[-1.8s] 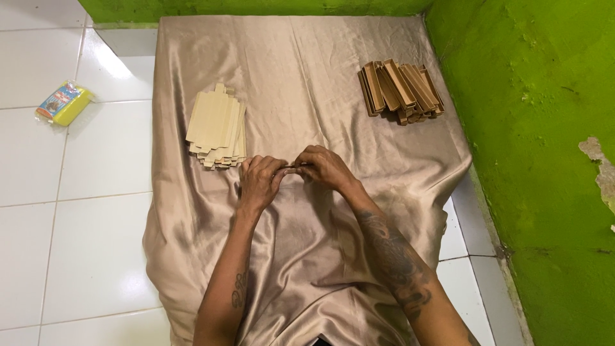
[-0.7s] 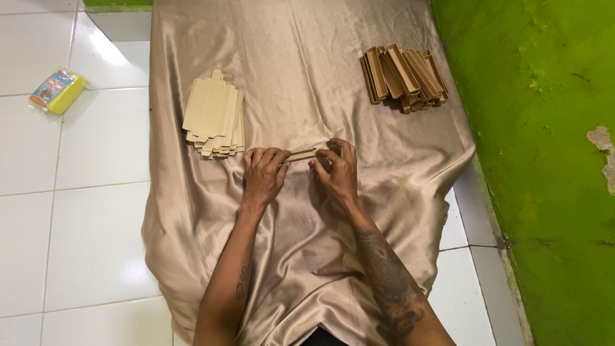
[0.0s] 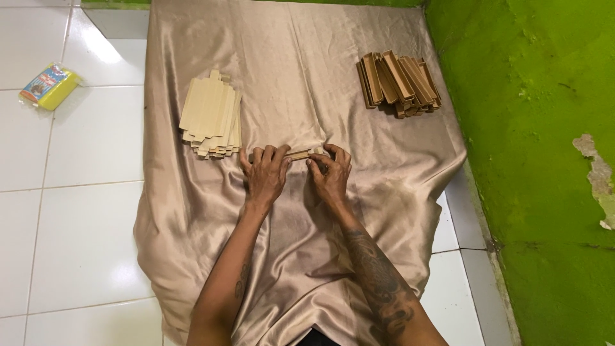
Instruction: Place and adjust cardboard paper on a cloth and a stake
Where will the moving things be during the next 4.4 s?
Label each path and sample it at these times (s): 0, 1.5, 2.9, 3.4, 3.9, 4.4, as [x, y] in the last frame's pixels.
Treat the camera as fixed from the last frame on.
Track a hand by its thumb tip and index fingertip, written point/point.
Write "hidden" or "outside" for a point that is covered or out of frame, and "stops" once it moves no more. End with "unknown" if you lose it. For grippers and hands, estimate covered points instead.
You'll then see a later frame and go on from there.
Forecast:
right hand: [308, 162]/[310, 158] [309, 161]/[311, 151] [306, 153]/[308, 153] [313, 161]/[307, 159] [313, 153]/[303, 157] [314, 151]/[309, 150]

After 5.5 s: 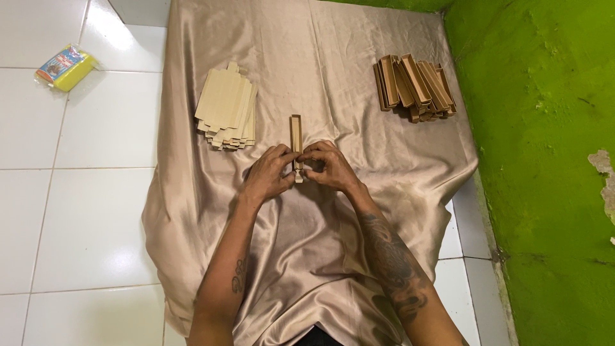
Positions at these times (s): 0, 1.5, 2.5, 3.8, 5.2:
folded brown cardboard tray: [297, 146] [293, 139] [301, 159] [306, 160] [439, 81]
left hand: [291, 177]/[298, 159] [294, 170]/[300, 156] [297, 166]/[296, 153] [291, 163]/[291, 160] [297, 165]/[289, 145]
right hand: [303, 173]/[301, 161] [303, 168]/[300, 163] [314, 169]/[316, 168] [316, 167]/[315, 155] [444, 100]/[459, 84]

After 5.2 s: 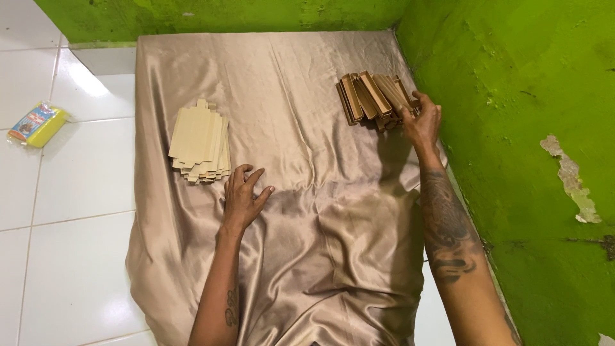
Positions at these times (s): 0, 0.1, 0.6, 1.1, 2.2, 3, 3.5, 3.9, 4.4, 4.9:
beige die-cut cardboard sheet: [194, 133] [194, 133] [194, 133] [201, 142] [276, 173] [280, 170] [278, 166] [275, 165] stops
left hand: [273, 190]/[263, 172] [273, 190]/[263, 172] [266, 188]/[261, 177] [265, 193]/[258, 180] [258, 190]/[257, 178] [260, 178]/[253, 176] [270, 207]/[268, 192] [272, 207]/[270, 177] [285, 206]/[266, 177] [284, 207]/[259, 179]
right hand: [402, 110]/[413, 94] [407, 103]/[420, 89] [213, 180]/[205, 153] [196, 178]/[200, 174] [300, 192]/[295, 177] [300, 179]/[300, 176] [279, 196]/[270, 177] [285, 200]/[277, 176] [294, 201]/[289, 168] [297, 198]/[292, 171]

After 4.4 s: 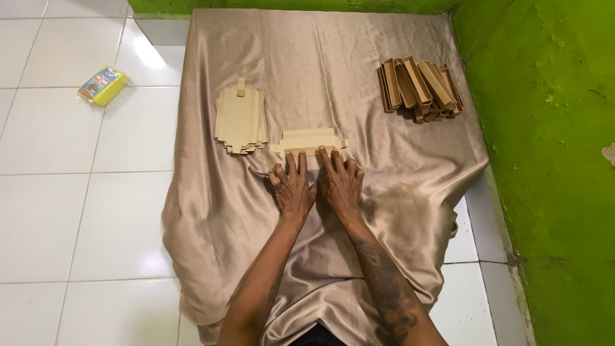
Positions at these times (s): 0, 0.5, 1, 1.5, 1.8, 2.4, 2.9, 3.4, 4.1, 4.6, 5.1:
beige die-cut cardboard sheet: [308, 142] [309, 141] [309, 140] [307, 135] [303, 131] [301, 129] [301, 131] [301, 134] [318, 137] [314, 146] [305, 142]
left hand: [315, 185]/[300, 154] [314, 186]/[293, 155] [314, 184]/[283, 155] [296, 153]/[292, 131] [303, 148]/[302, 148] [308, 157]/[297, 140] [310, 159]/[282, 146] [308, 159]/[280, 142] [296, 148]/[300, 139] stops
right hand: [324, 181]/[323, 148] [327, 179]/[326, 151] [321, 183]/[329, 150] [326, 149]/[320, 141] [318, 150]/[317, 144] [312, 155]/[305, 141] [322, 154]/[321, 140] [316, 145]/[323, 145] [323, 152]/[334, 138] [328, 152]/[326, 145] [318, 147]/[319, 144]

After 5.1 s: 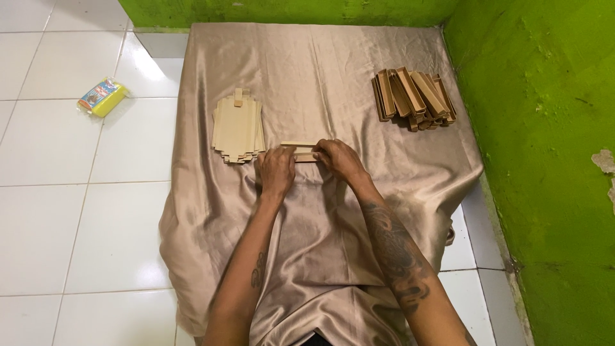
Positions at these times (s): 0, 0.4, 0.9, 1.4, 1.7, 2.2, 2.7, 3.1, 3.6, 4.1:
left hand: [293, 157]/[296, 152] [294, 161]/[293, 156] [306, 175]/[295, 159] [295, 172]/[277, 167] [293, 163]/[276, 141] [301, 156]/[298, 158] [304, 165]/[296, 157] [300, 167]/[291, 158] [299, 171]/[293, 157] [300, 173]/[284, 156]
right hand: [316, 156]/[316, 153] [319, 158]/[321, 154] [310, 171]/[305, 160] [329, 164]/[329, 160] [321, 158]/[324, 157] [309, 158]/[305, 152] [309, 166]/[304, 156] [313, 163]/[312, 152] [317, 166]/[315, 153] [315, 163]/[314, 146]

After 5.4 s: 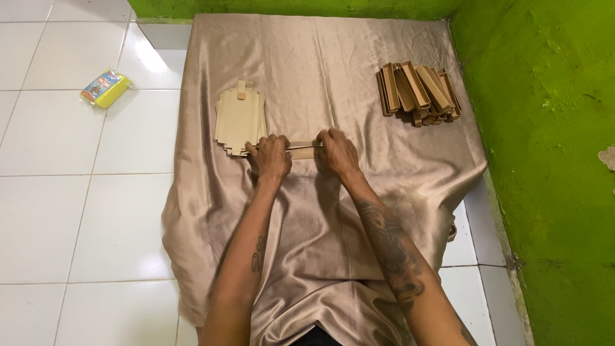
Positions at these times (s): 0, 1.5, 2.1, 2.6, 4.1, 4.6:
left hand: [286, 155]/[286, 149] [304, 178]/[299, 154] [306, 175]/[299, 159] [302, 175]/[300, 158] [312, 168]/[292, 163] [295, 161]/[295, 152]
right hand: [319, 151]/[319, 142] [309, 174]/[307, 155] [309, 174]/[306, 150] [312, 181]/[313, 141] [321, 157]/[325, 157] [312, 170]/[316, 153]

